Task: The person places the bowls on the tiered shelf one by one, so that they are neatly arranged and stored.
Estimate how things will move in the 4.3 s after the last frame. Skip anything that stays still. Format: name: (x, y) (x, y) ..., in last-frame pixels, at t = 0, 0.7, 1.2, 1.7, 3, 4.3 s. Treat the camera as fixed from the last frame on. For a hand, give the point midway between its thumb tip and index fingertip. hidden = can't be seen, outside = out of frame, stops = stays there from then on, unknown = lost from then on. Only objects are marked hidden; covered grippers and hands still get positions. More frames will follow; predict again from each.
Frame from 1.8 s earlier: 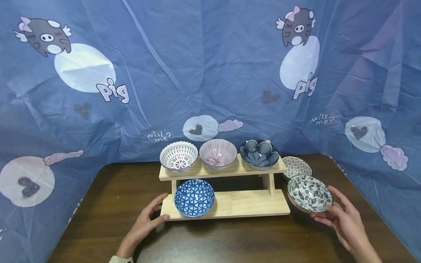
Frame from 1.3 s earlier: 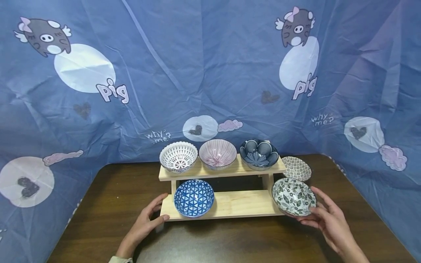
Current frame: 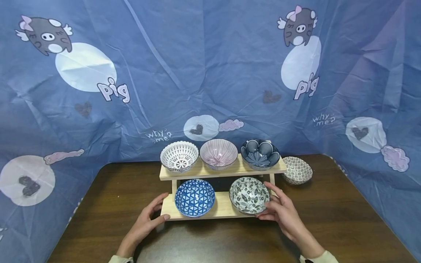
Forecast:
green floral patterned bowl: (249, 196) (237, 194) stops
right hand: (259, 189) (249, 187) (247, 189) (246, 188) (284, 184) (309, 176)

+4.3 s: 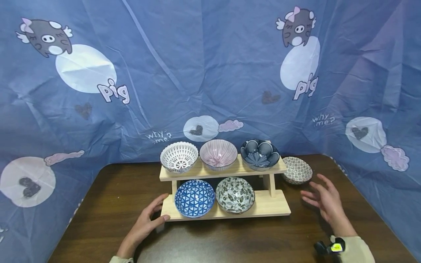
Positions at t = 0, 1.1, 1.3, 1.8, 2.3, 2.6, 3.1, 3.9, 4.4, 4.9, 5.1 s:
gray lattice patterned bowl: (297, 170) (297, 170) (296, 170) (296, 170) (297, 172) (300, 174) (305, 175) (308, 181) (305, 186) (300, 193) (297, 195)
right hand: (309, 176) (302, 172) (301, 172) (302, 172) (303, 174) (306, 176) (310, 176) (316, 180) (313, 186) (309, 192) (305, 193)

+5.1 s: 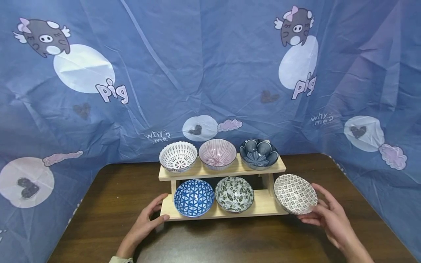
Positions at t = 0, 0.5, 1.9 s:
gray lattice patterned bowl: (295, 194) (284, 197) hidden
right hand: (304, 192) (294, 194) unknown

